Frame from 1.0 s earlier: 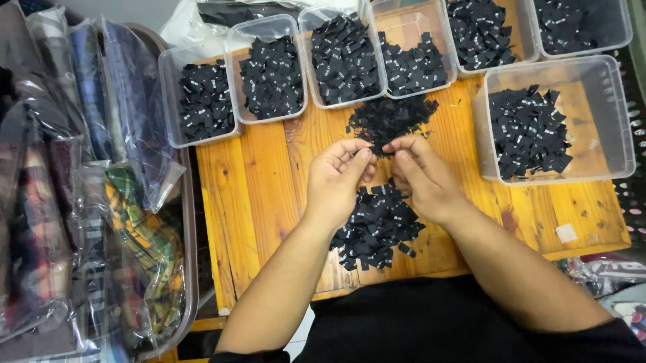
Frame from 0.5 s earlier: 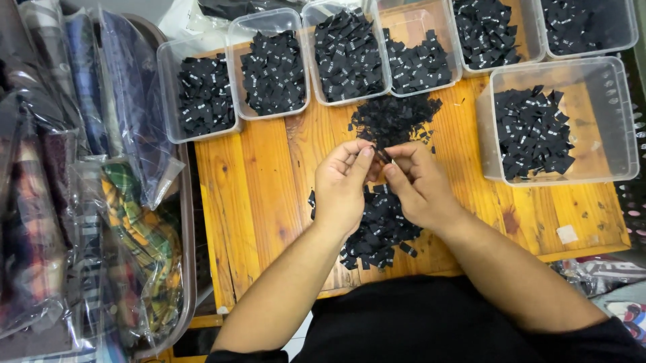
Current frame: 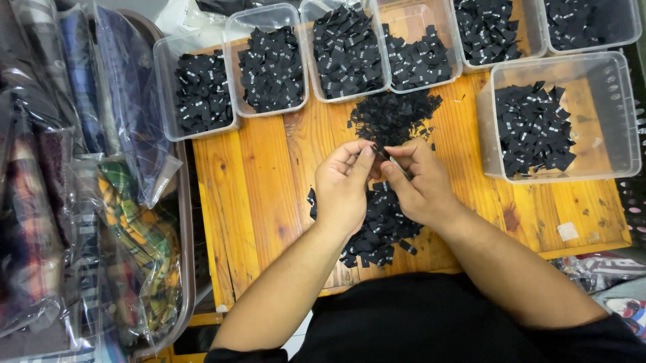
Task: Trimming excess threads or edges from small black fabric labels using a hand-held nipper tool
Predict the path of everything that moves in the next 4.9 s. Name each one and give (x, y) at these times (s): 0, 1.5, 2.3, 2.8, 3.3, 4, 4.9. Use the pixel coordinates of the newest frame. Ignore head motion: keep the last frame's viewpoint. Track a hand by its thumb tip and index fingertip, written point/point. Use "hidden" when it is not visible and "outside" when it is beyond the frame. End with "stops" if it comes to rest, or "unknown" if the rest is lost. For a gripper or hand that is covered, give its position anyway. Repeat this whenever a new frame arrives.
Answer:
small metal thread nipper: (393, 162) (394, 156) (410, 158) (402, 157) (409, 156) (416, 153) (398, 167)
left hand: (370, 149)/(374, 143) (368, 147)/(370, 142) (365, 145)/(376, 133) (373, 145)/(387, 133) (374, 154)/(373, 143) (391, 160)/(387, 143) (367, 151)/(373, 147)

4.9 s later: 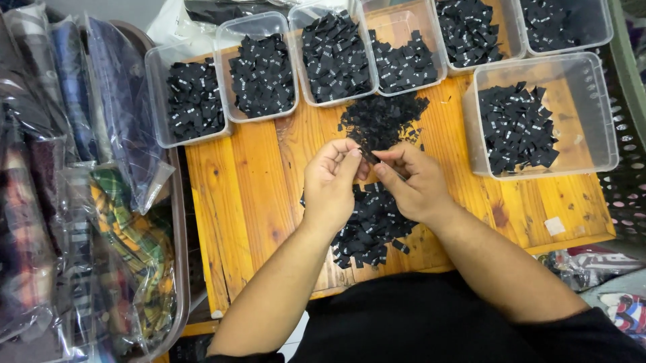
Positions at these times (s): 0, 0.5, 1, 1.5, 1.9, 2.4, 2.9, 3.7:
small metal thread nipper: (389, 167) (389, 165) (390, 165) (391, 165) (392, 165) (393, 165) (405, 146) (506, 150)
left hand: (357, 152)/(363, 148) (360, 153)/(365, 150) (361, 152)/(366, 150) (362, 152)/(365, 149) (364, 155)/(368, 150) (364, 154)/(368, 151) (366, 152)/(373, 141) (360, 169)/(372, 176)
right hand: (378, 165)/(377, 154) (378, 163)/(378, 153) (376, 162)/(376, 155) (378, 162)/(378, 156) (380, 163)/(381, 156) (381, 161)/(381, 156) (399, 146)/(392, 134) (478, 132)/(482, 131)

